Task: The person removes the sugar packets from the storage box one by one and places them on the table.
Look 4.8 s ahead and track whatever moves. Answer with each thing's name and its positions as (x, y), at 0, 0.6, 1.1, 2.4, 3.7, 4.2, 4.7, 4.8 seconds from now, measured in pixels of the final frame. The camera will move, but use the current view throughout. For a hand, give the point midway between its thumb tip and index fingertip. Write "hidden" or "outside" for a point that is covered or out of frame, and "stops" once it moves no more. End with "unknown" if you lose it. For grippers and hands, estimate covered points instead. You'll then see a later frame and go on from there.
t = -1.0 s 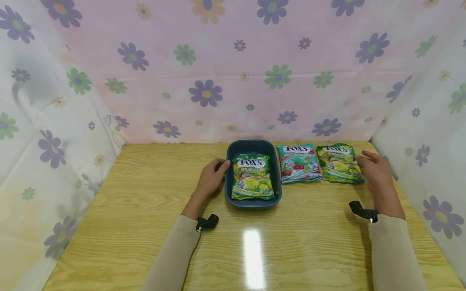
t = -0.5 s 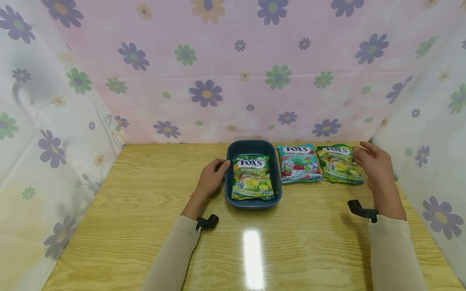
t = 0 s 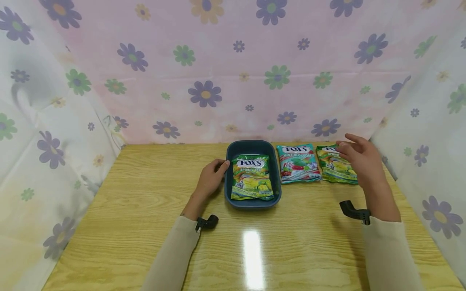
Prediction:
right hand: (339, 138) (317, 138) (296, 145) (254, 166) (251, 169) (252, 166) (257, 164) (256, 164)

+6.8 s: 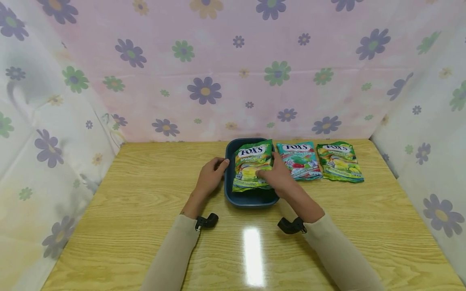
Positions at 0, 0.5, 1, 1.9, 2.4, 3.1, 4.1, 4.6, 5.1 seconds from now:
green Fox's candy packet: (253, 167) (255, 166) (256, 168) (273, 172) (278, 173) (288, 182) (308, 197) (309, 206) (305, 210)
right hand: (260, 161) (261, 161) (264, 163) (283, 167) (285, 168) (295, 175) (308, 189) (305, 198) (301, 201)

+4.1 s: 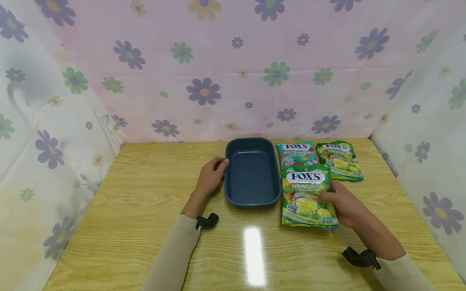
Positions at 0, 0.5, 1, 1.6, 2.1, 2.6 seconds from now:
green Fox's candy packet: (308, 196) (309, 205) (305, 210) (306, 211) stops
right hand: (307, 188) (305, 198) (301, 201) (310, 207) (318, 205) (321, 199)

